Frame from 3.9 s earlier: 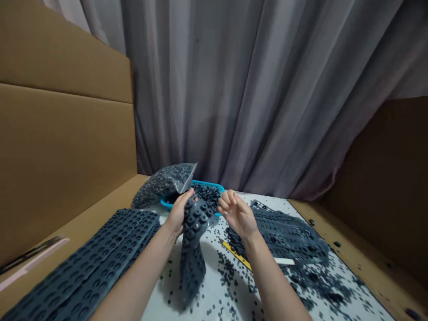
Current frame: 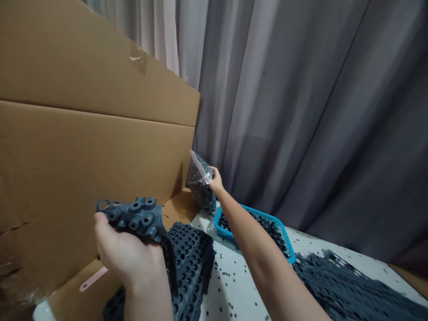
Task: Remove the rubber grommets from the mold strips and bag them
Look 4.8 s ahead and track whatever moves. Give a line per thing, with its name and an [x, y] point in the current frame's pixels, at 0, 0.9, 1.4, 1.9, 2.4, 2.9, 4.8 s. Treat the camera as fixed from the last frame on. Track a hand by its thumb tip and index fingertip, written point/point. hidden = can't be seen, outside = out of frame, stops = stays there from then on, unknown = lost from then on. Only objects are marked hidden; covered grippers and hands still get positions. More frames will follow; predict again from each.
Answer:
dark rubber mold strip with grommets: [142, 223] [196, 225] outside outside outside outside [284, 276]
clear zip bag of grommets: [201, 185] [188, 215] stops
left hand: [121, 199]/[138, 196] [190, 189]/[190, 199] [316, 262]/[312, 286] [324, 270]/[298, 270] [328, 273]/[311, 291] [343, 285]/[304, 291] [264, 225]/[272, 233]
right hand: [205, 178]/[210, 168] [208, 206]/[205, 194] [309, 295]/[323, 299] [326, 292]/outside [314, 295]/[335, 313] [337, 304]/outside [405, 270]/[388, 279]

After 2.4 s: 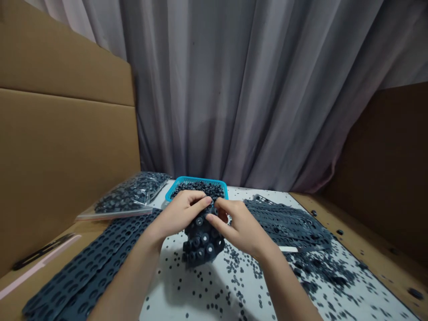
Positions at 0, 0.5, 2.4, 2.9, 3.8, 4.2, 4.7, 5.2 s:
dark rubber mold strip with grommets: [203, 239] [202, 247] [202, 215] [205, 233] [208, 237] [204, 240] [214, 248] [218, 248]
left hand: [214, 198]/[206, 214] [216, 201]/[202, 216] [190, 183]/[195, 188] [211, 192]/[203, 204] [213, 192]/[210, 189] [213, 192]/[205, 187] [212, 190]/[199, 191] [213, 191]/[198, 197]
right hand: [207, 215]/[220, 222] [212, 213]/[222, 225] [252, 182]/[247, 190] [213, 203]/[216, 212] [207, 206]/[195, 210] [212, 204]/[219, 215] [217, 200]/[220, 205] [219, 201]/[224, 211]

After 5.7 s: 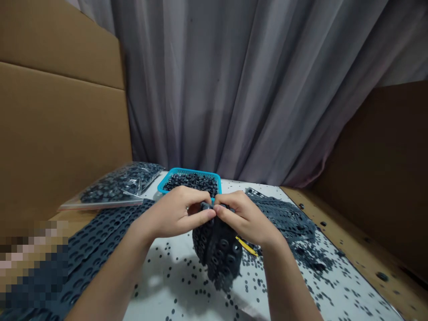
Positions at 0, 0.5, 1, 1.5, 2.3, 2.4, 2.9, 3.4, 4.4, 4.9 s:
dark rubber mold strip with grommets: [217, 246] [210, 253] [214, 232] [185, 198] [188, 227] [190, 226] [191, 227] [196, 202] [191, 218] [197, 214]
left hand: [211, 211]/[204, 217] [206, 187]/[202, 200] [202, 177]/[196, 190] [186, 170]/[187, 173] [199, 208]/[205, 201] [198, 209]/[207, 197] [201, 209]/[207, 182] [196, 177]/[195, 169] [203, 201]/[207, 180] [203, 188]/[206, 182]
right hand: [215, 207]/[229, 218] [213, 188]/[209, 200] unknown

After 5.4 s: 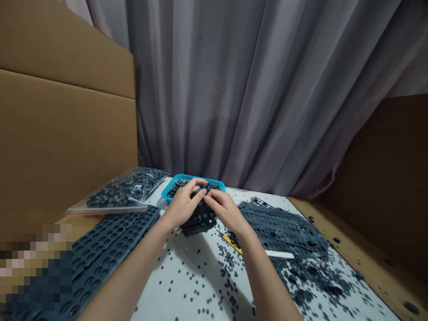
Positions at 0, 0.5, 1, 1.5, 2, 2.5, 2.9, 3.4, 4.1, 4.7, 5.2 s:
dark rubber mold strip with grommets: [200, 218] [199, 234] [194, 218] [200, 215] [196, 238] [193, 241] [194, 242] [199, 240] [198, 238] [206, 229] [210, 243]
left hand: [205, 190]/[207, 185] [209, 191]/[210, 187] [190, 174]/[186, 171] [201, 200]/[205, 193] [202, 215]/[208, 211] [198, 222]/[207, 219] [200, 224]/[208, 222] [198, 223]/[206, 222] [198, 222]/[206, 221] [205, 212]/[219, 189] [215, 212]/[225, 198]
right hand: [204, 197]/[212, 206] [202, 200]/[204, 213] [229, 183]/[227, 194] [216, 200]/[218, 196] [220, 195]/[218, 193] [194, 180]/[193, 178] [215, 201]/[213, 192] [189, 186]/[190, 183] unknown

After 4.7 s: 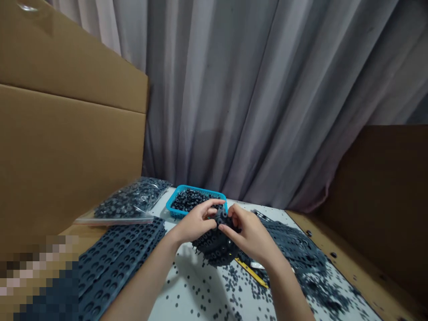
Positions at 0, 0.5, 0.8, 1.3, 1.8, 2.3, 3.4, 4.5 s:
dark rubber mold strip with grommets: [217, 243] [222, 256] [215, 259] [205, 227] [201, 212] [202, 236] [203, 230] [191, 226]
left hand: [215, 226]/[228, 203] [226, 226]/[234, 213] [233, 223]/[234, 218] [202, 195]/[202, 194] [201, 207]/[200, 189] [208, 217]/[216, 198] [204, 210]/[209, 199] [190, 186]/[184, 184]
right hand: [222, 228]/[230, 223] [224, 230]/[237, 239] [223, 228]/[228, 242] [237, 199]/[236, 207] [210, 187]/[212, 184] [206, 206]/[214, 212] [215, 206]/[216, 201] [237, 187]/[236, 202]

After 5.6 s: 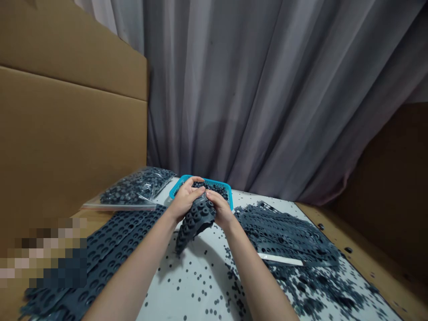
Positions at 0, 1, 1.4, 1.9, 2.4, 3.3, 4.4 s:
dark rubber mold strip with grommets: [197, 219] [204, 217] [197, 225] [190, 224] [197, 215] [207, 215] hidden
left hand: [205, 186]/[202, 181] [202, 204]/[210, 190] [212, 192]/[214, 185] [201, 185]/[205, 184] [202, 190]/[202, 181] [206, 187]/[201, 199] unknown
right hand: [207, 190]/[208, 201] [209, 194]/[215, 199] [205, 196]/[209, 203] [216, 192]/[221, 194] [205, 198]/[211, 199] [209, 193]/[217, 201] [226, 183]/[224, 194]

